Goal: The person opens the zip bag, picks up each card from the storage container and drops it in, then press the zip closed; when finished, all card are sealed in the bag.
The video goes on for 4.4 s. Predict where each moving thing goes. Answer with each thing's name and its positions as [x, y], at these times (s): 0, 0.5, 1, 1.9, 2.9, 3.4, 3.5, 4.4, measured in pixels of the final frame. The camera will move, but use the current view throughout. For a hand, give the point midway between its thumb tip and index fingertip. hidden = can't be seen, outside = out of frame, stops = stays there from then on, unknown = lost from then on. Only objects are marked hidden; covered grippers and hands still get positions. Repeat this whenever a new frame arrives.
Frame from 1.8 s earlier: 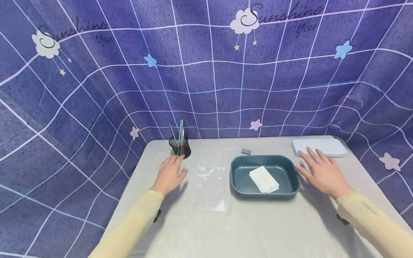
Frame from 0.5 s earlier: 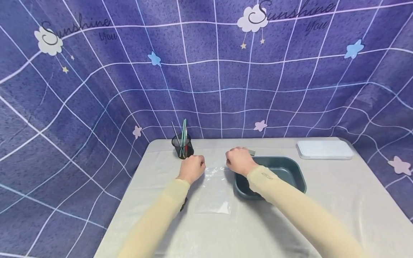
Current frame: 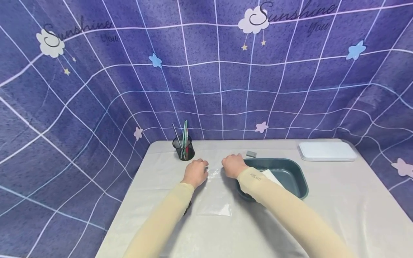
clear plastic zip bag: [215, 190] [215, 193] [217, 190] [217, 179] [220, 184] [222, 181] [222, 181] [224, 172]
left hand: [202, 168] [203, 172] [203, 168] [205, 166] [213, 175] [216, 174] [216, 174] [222, 178]
right hand: [222, 169] [222, 172] [222, 170] [223, 171] [224, 181] [225, 182] [225, 182] [222, 180]

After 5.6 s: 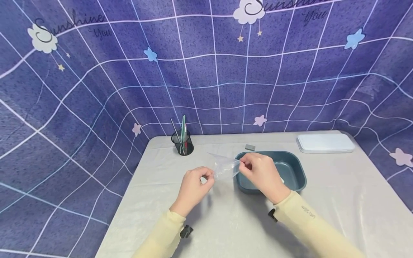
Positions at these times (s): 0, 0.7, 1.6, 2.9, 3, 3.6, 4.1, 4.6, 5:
left hand: [207, 180] [209, 162] [203, 171] [212, 172] [212, 171] [209, 169] stops
right hand: [238, 164] [228, 170] [236, 168] [232, 168] [232, 167] [236, 166] [257, 162] [258, 171] [261, 174]

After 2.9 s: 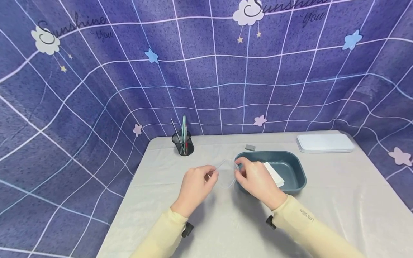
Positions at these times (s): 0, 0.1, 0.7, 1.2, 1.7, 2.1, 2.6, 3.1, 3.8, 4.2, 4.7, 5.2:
white paper card: [274, 174] [274, 174] [274, 174] [274, 174] [268, 176] [270, 176] [271, 177] [272, 176] [273, 172] [273, 170] [264, 157] [263, 147]
left hand: [212, 172] [212, 171] [209, 168] [209, 167] [209, 169] [209, 169] [209, 168] [208, 168] [206, 166] [207, 165] stops
right hand: [232, 167] [232, 167] [236, 166] [257, 162] [258, 171] [261, 174] [264, 176] [265, 174] [270, 164] [272, 167] [270, 158] [259, 157]

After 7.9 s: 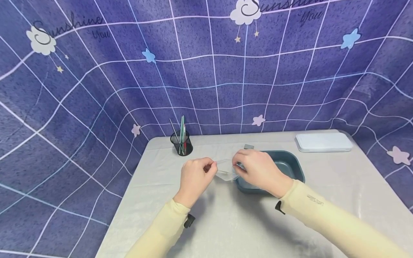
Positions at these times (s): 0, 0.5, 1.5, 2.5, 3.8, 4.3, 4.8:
white paper card: [268, 177] [268, 177] [268, 178] [269, 175] [250, 153] [235, 155] [230, 165]
right hand: [231, 166] [251, 154] [265, 174] [266, 168] [258, 154] [246, 160] [238, 168]

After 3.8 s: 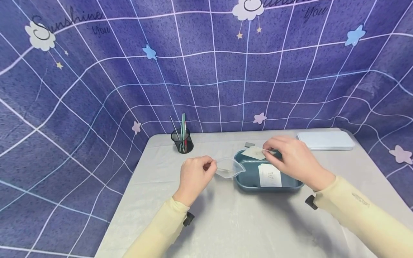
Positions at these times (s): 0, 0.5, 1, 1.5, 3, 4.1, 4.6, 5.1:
white paper card: [256, 153] [241, 157] [232, 166] [228, 168] [225, 172] stops
right hand: [260, 152] [248, 158] [239, 167] [232, 168] [229, 168] [261, 160] [267, 172] [268, 170]

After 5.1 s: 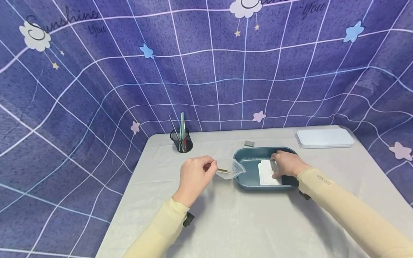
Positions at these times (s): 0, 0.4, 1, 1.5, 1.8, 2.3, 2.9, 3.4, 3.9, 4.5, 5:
white paper card: [271, 173] [272, 171] [273, 170] [267, 163] [257, 152] [242, 159] [229, 167] [226, 170] stops
right hand: [268, 169] [270, 165] [273, 165] [268, 159] [261, 150] [248, 158] [237, 167] [229, 168] stops

